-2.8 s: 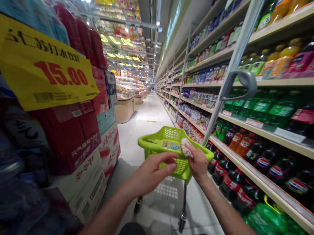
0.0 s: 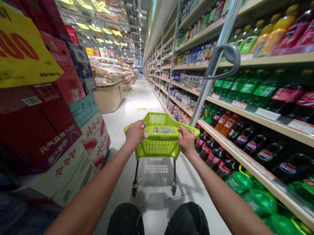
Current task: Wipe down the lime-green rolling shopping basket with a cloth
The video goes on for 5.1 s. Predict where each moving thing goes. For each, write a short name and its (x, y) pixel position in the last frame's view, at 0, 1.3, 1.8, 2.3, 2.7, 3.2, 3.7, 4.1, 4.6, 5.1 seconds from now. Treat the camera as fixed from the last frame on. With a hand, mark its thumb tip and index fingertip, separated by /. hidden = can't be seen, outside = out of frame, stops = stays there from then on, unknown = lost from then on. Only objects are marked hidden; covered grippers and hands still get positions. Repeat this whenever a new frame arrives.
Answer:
lime-green rolling shopping basket: (158, 137) (153, 137) (144, 142) (139, 147) (143, 148) (150, 148) (151, 148) (149, 149) stops
whitish cleaning cloth: (145, 133) hidden (156, 141) (150, 147) (148, 147) (130, 150) (111, 154) (121, 150) (137, 149) (154, 148)
left hand: (146, 128)/(150, 125) (163, 149)/(169, 142) (153, 147)/(160, 138) (151, 149)/(157, 140) (147, 151)/(153, 142) (130, 152)/(136, 143) (112, 156)/(117, 146) (122, 155)/(127, 144) (139, 154)/(145, 144) (146, 153)/(153, 143)
right hand: (180, 133)/(177, 127) (181, 137)/(175, 135) (183, 138)/(180, 141) (190, 136)/(185, 138) (193, 136)/(190, 138) (179, 142)/(181, 146) (184, 140)/(187, 146) (182, 139)/(186, 145) (181, 139)/(184, 145) (180, 140)/(182, 144)

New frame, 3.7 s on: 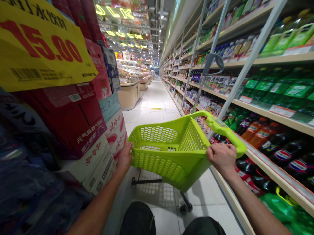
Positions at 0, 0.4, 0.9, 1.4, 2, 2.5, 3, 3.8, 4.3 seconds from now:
whitish cleaning cloth: (131, 150) (140, 148) (156, 149) (173, 150) (179, 150) (204, 150) (196, 149) (210, 146) (213, 155)
left hand: (132, 152)/(137, 143) (141, 153)/(146, 142) (157, 154)/(164, 145) (164, 154)/(172, 145) (177, 152)/(184, 143) (197, 153)/(203, 144) (197, 164)/(195, 143) (185, 160)/(187, 145) (197, 160)/(195, 150)
right hand: (209, 146)/(212, 153) (207, 146)/(210, 153) (206, 145)/(208, 152) (204, 145)/(206, 151) (214, 145)/(211, 145) (216, 147)/(210, 140) (195, 156)/(191, 146) (219, 153)/(211, 149) (218, 160)/(216, 150)

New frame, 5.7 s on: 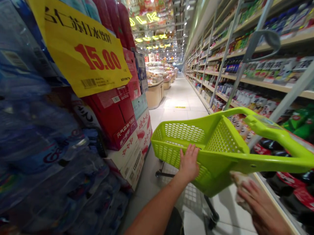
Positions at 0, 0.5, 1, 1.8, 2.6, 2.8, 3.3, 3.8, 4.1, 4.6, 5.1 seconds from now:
lime-green rolling shopping basket: (204, 150) (202, 145) (203, 143) (205, 152) (209, 156) (207, 155) (202, 152) (210, 156) (211, 154) (209, 153) (212, 154)
whitish cleaning cloth: (241, 188) (232, 180) (224, 173) (240, 168) (248, 187) (300, 163) (228, 157) (210, 162) (198, 152) (185, 148) (164, 153)
left hand: (197, 165)/(198, 148) (201, 161)/(201, 145) (202, 158)/(202, 142) (197, 162)/(201, 147) (192, 166)/(193, 147) (192, 165)/(193, 147) (191, 166)/(194, 147) (185, 166)/(189, 149) (183, 166)/(188, 150) (164, 153)/(170, 144) (160, 152)/(168, 144)

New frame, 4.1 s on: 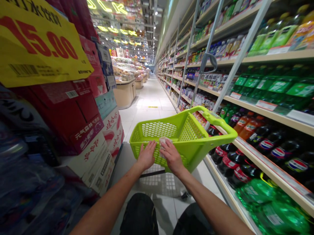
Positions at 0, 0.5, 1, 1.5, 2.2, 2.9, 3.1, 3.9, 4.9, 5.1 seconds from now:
whitish cleaning cloth: (164, 142) (153, 141) (135, 150) (157, 151) (169, 142) (186, 153) (190, 141) (218, 132) (193, 137) (209, 131)
left hand: (152, 157)/(157, 143) (134, 150)/(140, 141) (130, 149)/(138, 141) (141, 150)/(147, 143) (155, 149)/(160, 140) (166, 149)/(170, 140) (172, 150)/(176, 139) (178, 153)/(183, 140) (170, 156)/(173, 141) (164, 155)/(167, 142)
right hand: (164, 156)/(160, 154) (154, 155)/(150, 153) (135, 164)/(133, 163) (158, 160)/(156, 160) (170, 155)/(167, 153) (186, 158)/(182, 157) (191, 154)/(186, 152) (217, 145)/(210, 140) (197, 141)/(192, 140) (204, 137)/(198, 134)

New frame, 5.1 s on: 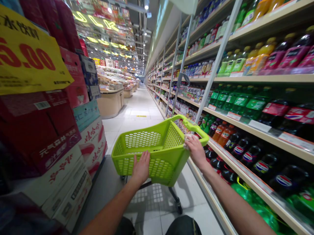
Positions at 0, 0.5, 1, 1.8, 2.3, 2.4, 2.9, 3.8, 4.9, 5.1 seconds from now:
lime-green rolling shopping basket: (155, 151) (155, 151) (155, 151) (156, 151) (159, 150) (159, 149) (159, 147) (158, 145) (165, 146) (164, 145)
whitish cleaning cloth: (189, 140) (184, 141) (168, 148) (172, 145) (160, 154) (153, 159) (150, 165) (159, 165) (165, 167) (173, 164)
left hand: (146, 168)/(150, 153) (139, 168)/(142, 153) (135, 169)/(139, 154) (135, 172)/(139, 157) (127, 180)/(132, 164) (130, 180)/(135, 165) (133, 180)/(141, 164) (137, 175)/(144, 161) (146, 170)/(153, 162) (148, 172)/(156, 162)
right hand: (185, 146)/(180, 143) (181, 147)/(175, 143) (170, 152)/(165, 150) (169, 149)/(164, 146) (160, 160)/(154, 156) (154, 166)/(148, 162) (152, 171)/(146, 167) (159, 177)/(153, 172) (167, 174)/(161, 167) (173, 170)/(168, 161)

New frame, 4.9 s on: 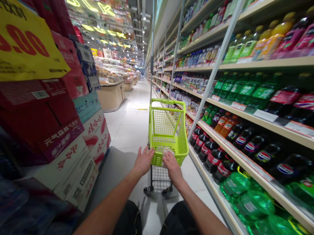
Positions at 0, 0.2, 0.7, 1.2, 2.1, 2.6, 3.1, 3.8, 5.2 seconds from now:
whitish cleaning cloth: (167, 156) (175, 153) (167, 168) (176, 162) (180, 156) (160, 160) (162, 168) (180, 157) (185, 154)
left hand: (149, 159)/(156, 151) (150, 160)/(158, 152) (148, 158)/(155, 150) (153, 161)/(161, 153) (148, 162)/(156, 152) (143, 162)/(152, 151) (147, 162)/(155, 153) (150, 164)/(157, 153) (159, 164)/(164, 155)
right hand: (169, 162)/(163, 156) (175, 159)/(170, 150) (166, 171)/(161, 167) (177, 168)/(172, 163) (181, 166)/(175, 159) (159, 171)/(154, 167) (160, 171)/(156, 169) (177, 160)/(172, 154) (186, 155)/(181, 150)

